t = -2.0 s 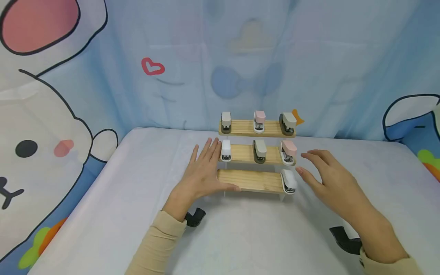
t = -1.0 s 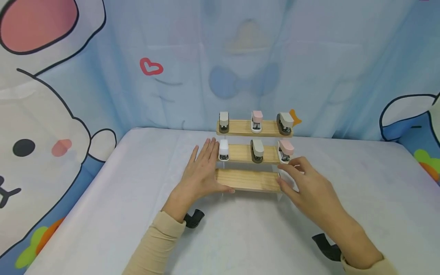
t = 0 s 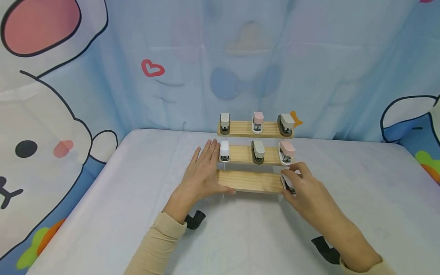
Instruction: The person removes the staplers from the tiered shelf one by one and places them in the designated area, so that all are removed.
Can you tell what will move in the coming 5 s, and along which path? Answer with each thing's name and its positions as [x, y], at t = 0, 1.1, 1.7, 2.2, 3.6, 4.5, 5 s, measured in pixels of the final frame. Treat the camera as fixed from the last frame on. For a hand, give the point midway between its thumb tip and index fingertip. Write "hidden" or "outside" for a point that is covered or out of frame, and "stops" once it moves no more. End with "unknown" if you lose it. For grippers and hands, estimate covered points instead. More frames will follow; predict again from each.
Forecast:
white mini stapler: [288, 183] [309, 167] [305, 163] [302, 164] [302, 168] stops
right hand: [292, 180] [312, 165] [308, 161] [305, 164] [308, 160] [313, 146] [291, 153]

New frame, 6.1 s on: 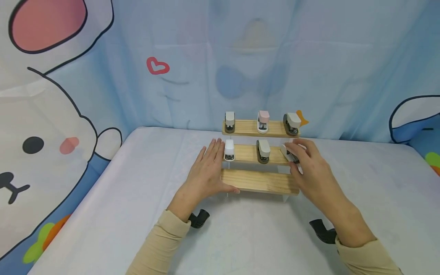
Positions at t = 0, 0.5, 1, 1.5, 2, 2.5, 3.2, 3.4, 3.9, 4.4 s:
pink mini stapler: [290, 154] [296, 156] [313, 153] [326, 152] [327, 155] [331, 158] [329, 164] [328, 167] stops
right hand: [300, 154] [303, 154] [316, 152] [330, 151] [330, 153] [334, 157] [335, 162] [334, 165] [335, 165] [334, 154]

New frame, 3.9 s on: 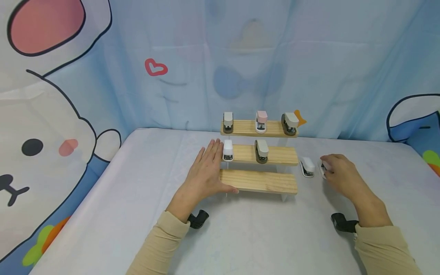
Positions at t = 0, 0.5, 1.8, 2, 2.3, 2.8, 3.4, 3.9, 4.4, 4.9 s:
gray-green mini stapler: [261, 150] [261, 150] [261, 150] [261, 150] [261, 150] [261, 152] [261, 152] [264, 152] [271, 151] [282, 150]
right hand: [333, 164] [332, 154] [289, 144] [282, 144] [274, 146] [266, 151] [267, 152] [269, 150] [277, 149] [289, 149]

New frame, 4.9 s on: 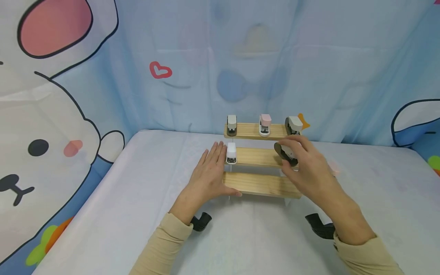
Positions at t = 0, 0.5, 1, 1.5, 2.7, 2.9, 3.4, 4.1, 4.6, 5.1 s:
gray-green mini stapler: [286, 154] [296, 154] [312, 153] [332, 152] [354, 159] [355, 161] [353, 167] [351, 174] stops
right hand: [292, 152] [302, 153] [316, 152] [336, 150] [357, 158] [358, 160] [356, 166] [357, 171] [358, 170] [357, 161]

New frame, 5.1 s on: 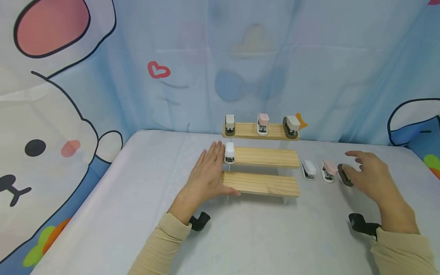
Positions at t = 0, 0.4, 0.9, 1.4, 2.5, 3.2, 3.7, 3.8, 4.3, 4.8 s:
white mini stapler: [230, 153] [230, 153] [230, 153] [230, 153] [230, 153] [231, 152] [235, 154] [237, 154] [241, 156] [252, 154]
right hand: [354, 160] [345, 153] [330, 152] [311, 153] [266, 155] [241, 154] [241, 154] [243, 155] [247, 155] [258, 153]

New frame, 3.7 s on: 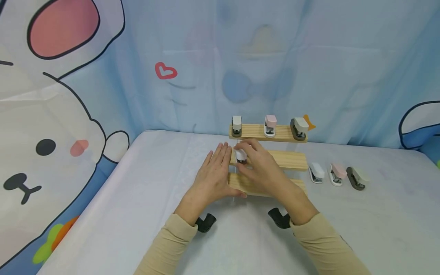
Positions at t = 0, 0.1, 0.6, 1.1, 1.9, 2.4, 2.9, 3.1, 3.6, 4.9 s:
white mini stapler: [241, 155] [243, 156] [247, 157] [258, 156] [277, 158] [289, 159] [300, 160] [305, 160] [323, 164] [323, 186]
right hand: [247, 156] [249, 156] [254, 156] [265, 155] [283, 156] [295, 158] [306, 159] [311, 160] [327, 163] [326, 186]

